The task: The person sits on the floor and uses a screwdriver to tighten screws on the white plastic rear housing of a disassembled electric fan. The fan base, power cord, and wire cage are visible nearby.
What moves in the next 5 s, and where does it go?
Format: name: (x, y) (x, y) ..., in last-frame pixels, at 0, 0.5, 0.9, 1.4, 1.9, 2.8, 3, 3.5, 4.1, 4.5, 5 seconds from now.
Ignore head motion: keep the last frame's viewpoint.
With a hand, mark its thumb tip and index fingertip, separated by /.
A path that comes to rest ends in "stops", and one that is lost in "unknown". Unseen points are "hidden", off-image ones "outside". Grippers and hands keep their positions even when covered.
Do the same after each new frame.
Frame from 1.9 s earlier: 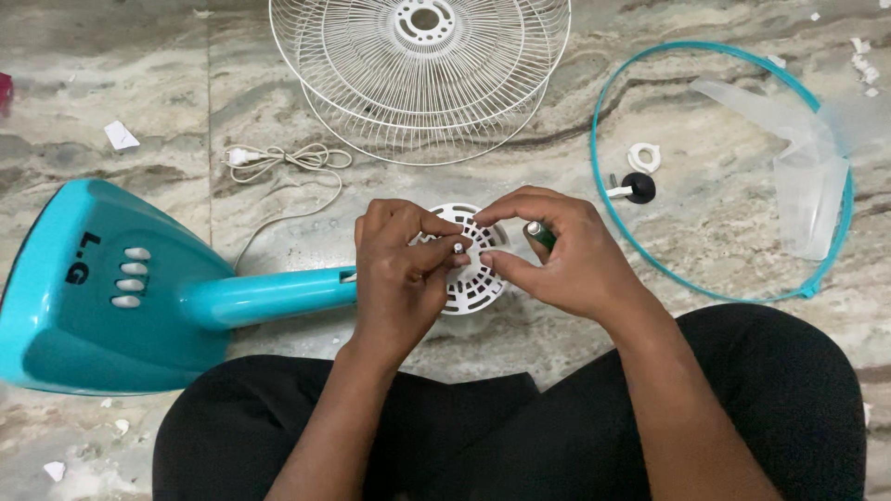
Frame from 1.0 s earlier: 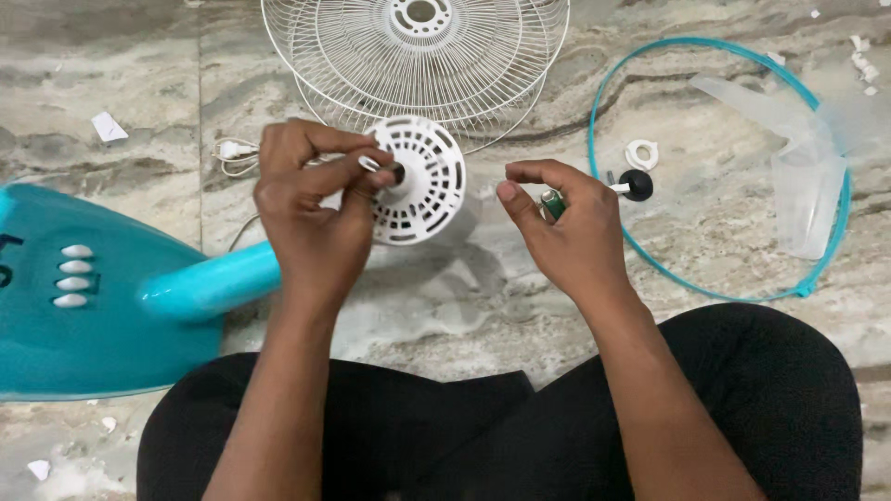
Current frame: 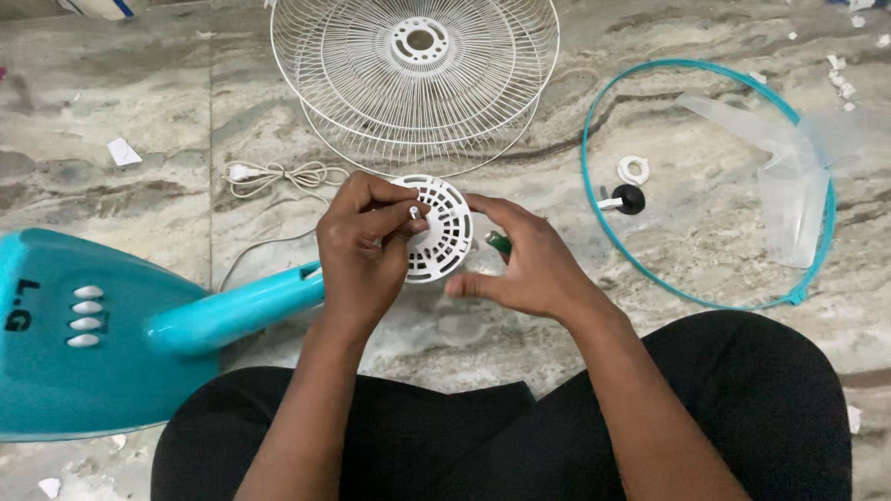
teal table fan body with white motor housing: (202, 323) (223, 323) (220, 323) (216, 328) (220, 327) (224, 315) (226, 316) (225, 309) stops
green-handled screwdriver: (500, 244) (487, 251) (540, 217) (551, 205) (543, 204) (486, 232) (481, 241) (485, 251) (494, 251) (501, 245) (487, 277)
left hand: (414, 222)/(422, 203) (442, 244)/(452, 227) (440, 248)/(450, 234) (446, 262)/(457, 251) (453, 277)/(460, 262) (447, 297)/(460, 280) (448, 304)/(458, 284) (451, 298)/(456, 281) (450, 299)/(457, 290) (452, 298)/(457, 277) (444, 277)/(453, 254)
right hand: (446, 293)/(466, 199) (445, 319)/(447, 208) (495, 226)/(499, 187) (542, 215)/(554, 207) (540, 216)/(554, 217) (454, 250)/(450, 238) (453, 257)/(441, 242) (476, 266)/(448, 248) (470, 263)/(458, 246) (466, 254)/(453, 246) (456, 283)/(448, 268)

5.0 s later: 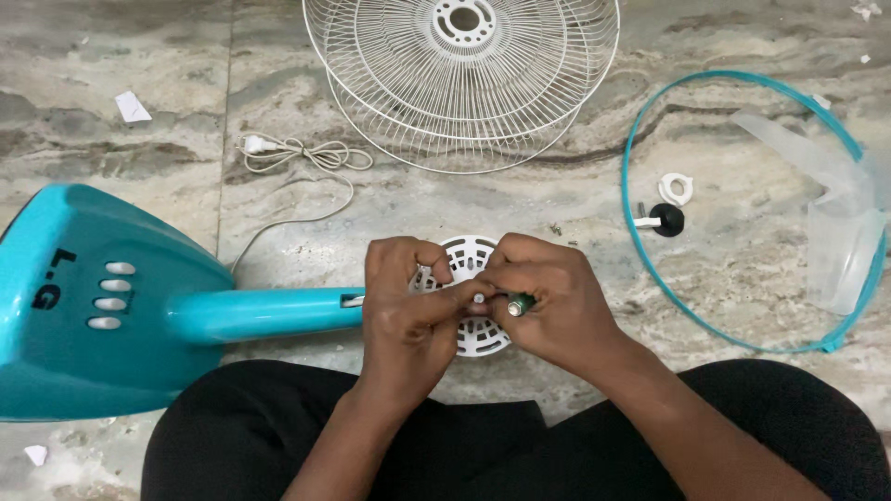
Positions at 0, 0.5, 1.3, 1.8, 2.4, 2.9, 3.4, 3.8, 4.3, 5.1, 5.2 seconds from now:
green-handled screwdriver: (519, 303) (525, 304) (553, 334) (559, 332) (571, 324) (568, 323) (567, 320) (561, 326) (558, 327) (565, 280) (547, 269)
left hand: (473, 299)/(489, 278) (495, 392)/(488, 288) (485, 386)/(459, 229) (461, 348)/(465, 235) (454, 317)/(453, 239) (456, 319)/(451, 248) (455, 315)/(447, 250) (456, 325)/(444, 252) (453, 332)/(441, 256) (444, 341)/(428, 199) (443, 336)/(411, 180)
right hand: (484, 304)/(478, 288) (479, 307)/(469, 289) (481, 320)/(485, 299) (488, 318)/(489, 299) (501, 309)/(499, 292) (500, 310)/(500, 292) (500, 310)/(500, 291) (497, 308)/(499, 294) (495, 310)/(496, 294) (497, 348)/(500, 226) (501, 374)/(512, 195)

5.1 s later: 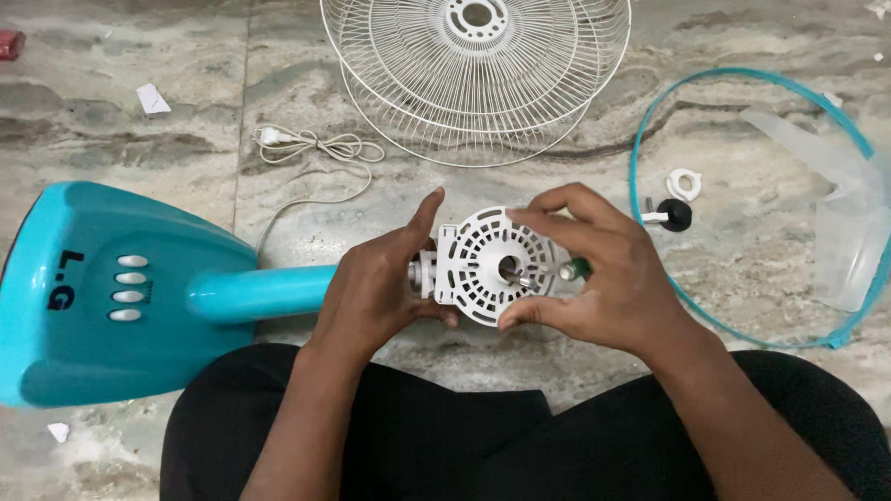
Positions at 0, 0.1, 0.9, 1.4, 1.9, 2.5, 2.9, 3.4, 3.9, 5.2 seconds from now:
green-handled screwdriver: (574, 269) (556, 259) (539, 266) (540, 256) (539, 255) (538, 263) (536, 265) (528, 261) (527, 258) (556, 357)
left hand: (454, 329)/(440, 191) (453, 324)/(425, 171) (427, 306)/(406, 153) (431, 302)/(413, 151) (418, 300)/(432, 180) (432, 295)/(397, 149) (425, 294)/(388, 143) (427, 293)/(382, 136) (435, 297)/(388, 135) (507, 330)/(496, 242)
right hand: (506, 335)/(511, 216) (510, 361)/(523, 187) (516, 334)/(515, 199) (508, 320)/(511, 197) (509, 321)/(511, 197) (516, 329)/(510, 194) (516, 329)/(511, 194) (520, 324)/(496, 188) (519, 326)/(502, 194) (507, 291)/(501, 283)

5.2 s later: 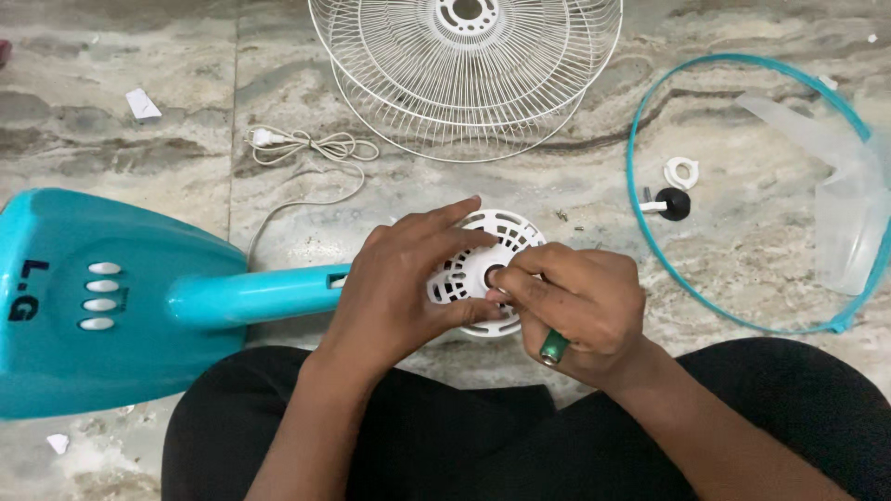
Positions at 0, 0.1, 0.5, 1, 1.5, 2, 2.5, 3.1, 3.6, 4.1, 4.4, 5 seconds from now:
green-handled screwdriver: (554, 347) (547, 346) (545, 350) (547, 339) (548, 344) (551, 341) (554, 341) (557, 335) (553, 336) (619, 230) (567, 225) (566, 228)
left hand: (503, 321)/(490, 232) (494, 319)/(466, 220) (497, 320)/(466, 222) (484, 335)/(475, 199) (479, 341)/(473, 205) (487, 311)/(476, 251) (500, 293)/(498, 270) (487, 284)/(494, 260) (505, 290)/(483, 269) (513, 288)/(498, 273) (507, 284)/(495, 271) (506, 285)/(495, 272)
right hand: (502, 281)/(496, 272) (503, 286)/(490, 272) (496, 300)/(488, 274) (498, 283)/(492, 267) (505, 276)/(496, 267) (505, 279)/(499, 264) (511, 273)/(493, 261) (511, 268)/(496, 259) (513, 275)/(495, 260) (531, 212)/(539, 198) (500, 255)/(516, 231) (505, 259)/(519, 232)

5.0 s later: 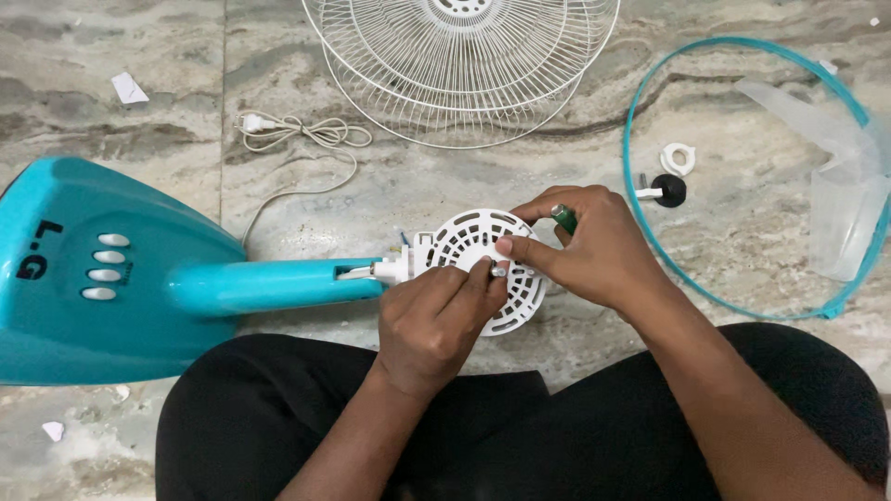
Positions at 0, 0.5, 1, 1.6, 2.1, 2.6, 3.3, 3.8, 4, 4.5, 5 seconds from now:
green-handled screwdriver: (564, 217) (564, 216) (574, 210) (581, 211) (558, 226) (515, 258) (506, 250) (507, 248) (516, 243) (523, 238) (523, 221)
right hand: (502, 249)/(517, 221) (505, 249)/(520, 222) (508, 240)/(523, 219) (515, 209)/(503, 202) (503, 222)/(494, 213) (524, 243)/(495, 236) (507, 237)/(487, 232) (511, 245)/(484, 231) (518, 244)/(487, 229) (521, 243)/(491, 228) (503, 239)/(493, 226)

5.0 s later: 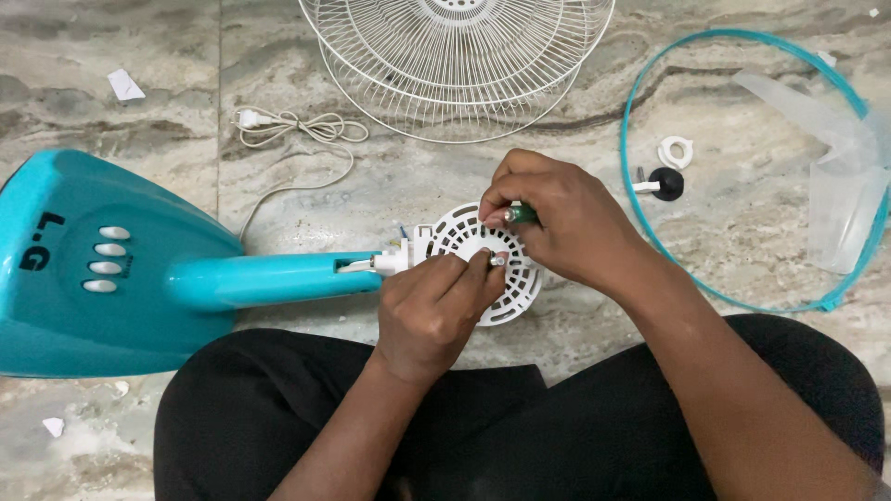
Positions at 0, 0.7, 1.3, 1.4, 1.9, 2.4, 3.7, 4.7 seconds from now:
green-handled screwdriver: (519, 214) (502, 236) (511, 236) (513, 232) (512, 237) (516, 235) (519, 240) (521, 241)
right hand: (499, 232)/(489, 219) (520, 241)/(486, 226) (516, 244)/(489, 225) (518, 242)/(492, 222) (516, 250)/(497, 228) (505, 252)/(499, 229) (516, 247)/(493, 231) (525, 248)/(498, 232)

